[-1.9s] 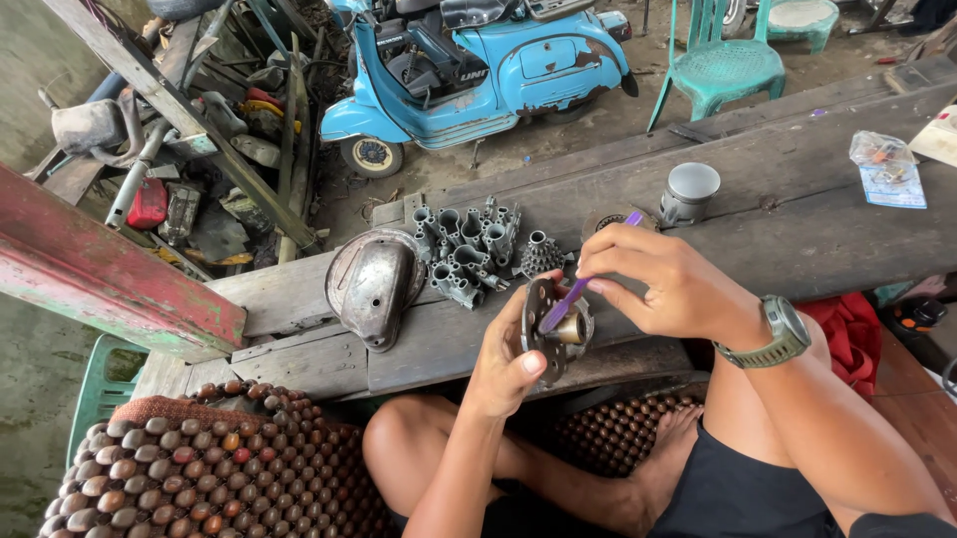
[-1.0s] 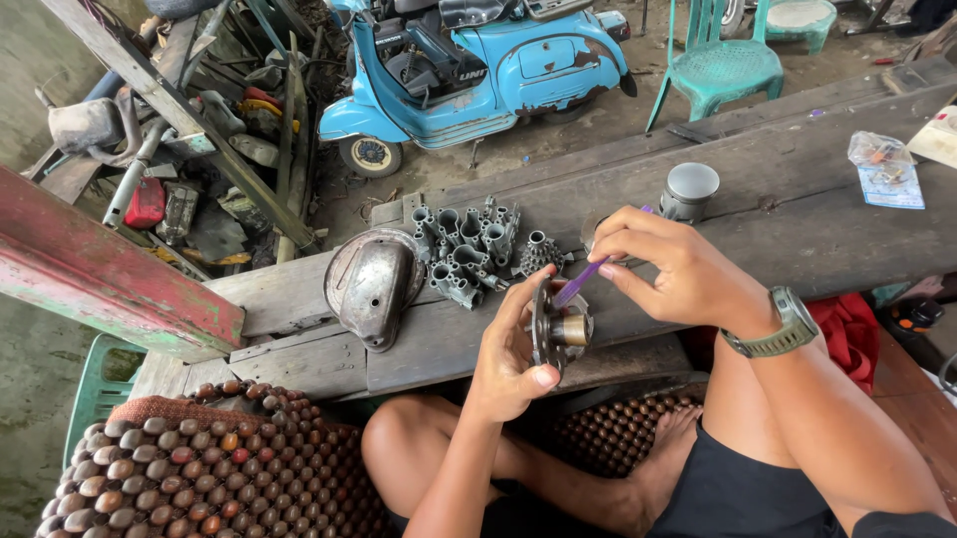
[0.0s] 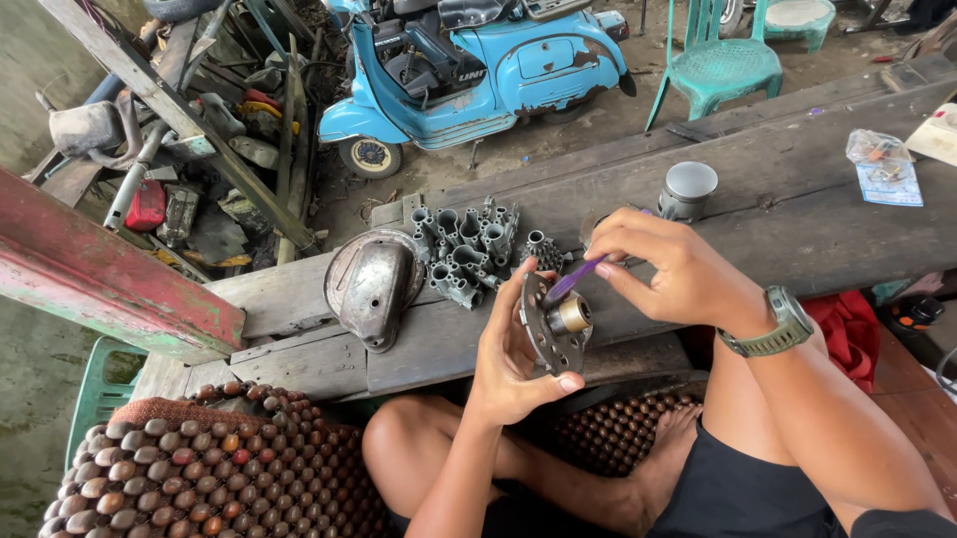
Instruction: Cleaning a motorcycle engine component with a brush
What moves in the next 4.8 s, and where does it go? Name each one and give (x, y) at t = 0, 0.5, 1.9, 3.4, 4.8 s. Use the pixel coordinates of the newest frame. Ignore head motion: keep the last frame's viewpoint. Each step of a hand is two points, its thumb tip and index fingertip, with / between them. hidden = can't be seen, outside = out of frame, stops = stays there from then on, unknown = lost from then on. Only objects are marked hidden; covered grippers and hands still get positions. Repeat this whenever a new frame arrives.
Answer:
left hand: (585, 386)/(532, 260) (572, 391)/(524, 263) (577, 392)/(538, 268) (551, 373)/(547, 271) (521, 353)/(537, 271)
right hand: (597, 264)/(587, 262) (595, 269)/(585, 267) (600, 258)/(589, 259) (598, 272)/(584, 276) (596, 281)/(583, 287)

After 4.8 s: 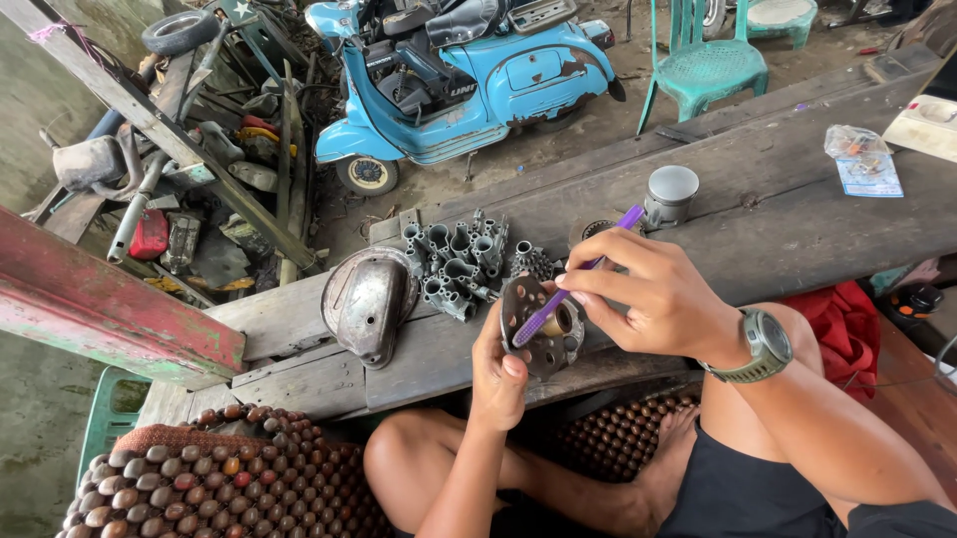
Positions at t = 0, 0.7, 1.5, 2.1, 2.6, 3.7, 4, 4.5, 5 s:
perforated metal clutch plate with brass hub: (537, 321) (510, 328) (513, 332) (515, 332) (529, 336) (544, 337) stops
purple toothbrush: (574, 278) (572, 281) (585, 258) (591, 259) (590, 255) (567, 282) (564, 284) (562, 288) (585, 258)
left hand: (509, 361)/(525, 280) (435, 352)/(501, 270) (442, 343)/(512, 276) (446, 341)/(516, 277) (470, 349)/(531, 280) (492, 341)/(551, 300) (484, 334)/(547, 291) (477, 335)/(538, 297) (475, 332)/(555, 294)
right hand: (578, 287)/(566, 293) (573, 292)/(561, 296) (585, 261)/(576, 269) (588, 263)/(584, 271) (590, 257)/(579, 263) (568, 285)/(562, 287) (574, 285)/(562, 292) (569, 287)/(560, 296) (588, 264)/(579, 268)

